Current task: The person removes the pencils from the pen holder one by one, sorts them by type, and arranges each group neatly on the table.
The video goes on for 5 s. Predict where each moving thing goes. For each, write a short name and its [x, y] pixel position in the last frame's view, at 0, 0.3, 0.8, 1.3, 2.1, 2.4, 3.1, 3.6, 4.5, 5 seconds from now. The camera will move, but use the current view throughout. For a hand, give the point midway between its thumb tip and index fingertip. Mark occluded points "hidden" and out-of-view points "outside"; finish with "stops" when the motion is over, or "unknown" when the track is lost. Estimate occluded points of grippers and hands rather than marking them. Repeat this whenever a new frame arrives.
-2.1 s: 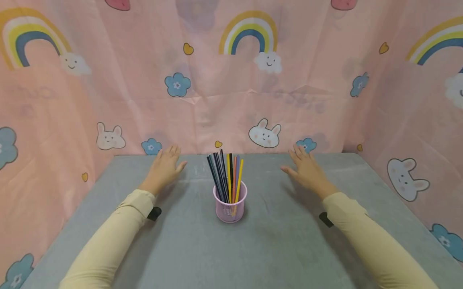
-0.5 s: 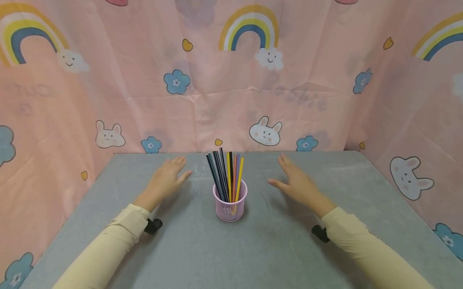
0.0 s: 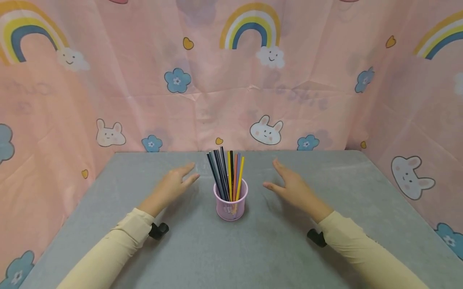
left hand: [204, 168] [207, 171] [214, 176] [223, 180] stops
right hand: [274, 171] [270, 175] [266, 178] [261, 176] [254, 174] [253, 172] [248, 165] [247, 165] [252, 163] [256, 157]

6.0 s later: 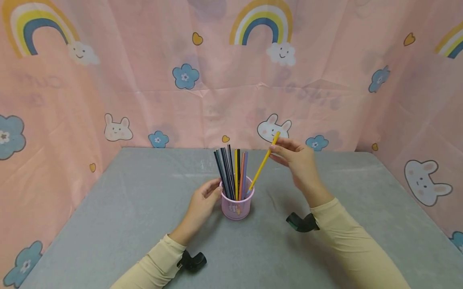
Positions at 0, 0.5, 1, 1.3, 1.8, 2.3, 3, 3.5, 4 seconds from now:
yellow pencil with blue eraser: [263, 163] [276, 159] [276, 170] [273, 176] [271, 183] [268, 191] [266, 196] stops
right hand: [277, 143] [289, 141] [284, 149] [282, 154] [278, 160] [272, 169] [269, 175] [267, 178] [267, 179]

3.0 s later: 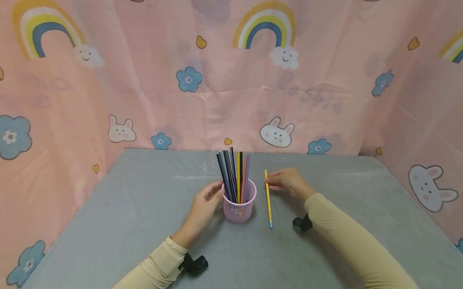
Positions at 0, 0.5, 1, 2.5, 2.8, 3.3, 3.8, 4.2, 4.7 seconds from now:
purple pencil with pink eraser: [247, 183] [247, 183] [247, 183] [247, 183] [247, 183] [247, 183] [246, 183] [248, 180] [251, 173]
right hand: [272, 178] [270, 181] [269, 182] [261, 166] [258, 166] [254, 166] [253, 166] [256, 162] [259, 156]

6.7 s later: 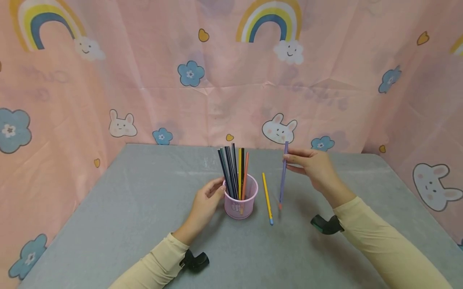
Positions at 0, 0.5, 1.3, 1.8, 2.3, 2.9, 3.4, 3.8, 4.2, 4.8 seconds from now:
purple pencil with pink eraser: [284, 175] [282, 183] [280, 192] [278, 194] [277, 196] stops
right hand: [289, 152] [288, 161] [283, 170] [281, 173] [278, 177] [277, 179] [278, 180] [279, 176] [272, 165] [258, 162]

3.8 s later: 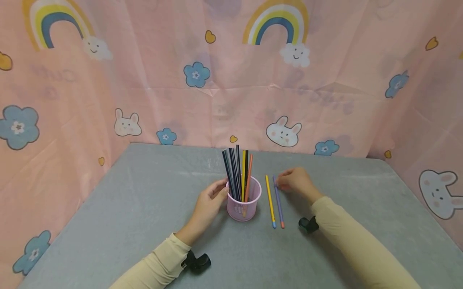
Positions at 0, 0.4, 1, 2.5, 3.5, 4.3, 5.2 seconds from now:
orange pencil with yellow eraser: [248, 184] [248, 184] [248, 184] [253, 177] [272, 161] [292, 177] [291, 193]
right hand: [283, 179] [275, 168] [262, 164] [262, 156] [287, 138] [301, 151] [295, 168]

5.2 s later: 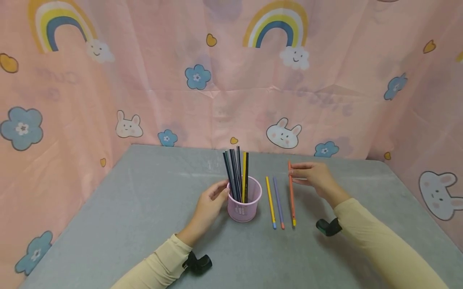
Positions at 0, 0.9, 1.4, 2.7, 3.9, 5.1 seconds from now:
black pencil: [247, 181] [247, 181] [247, 181] [247, 181] [247, 180] [271, 158]
right hand: [295, 169] [291, 178] [289, 182] [259, 165] [255, 159] [284, 133]

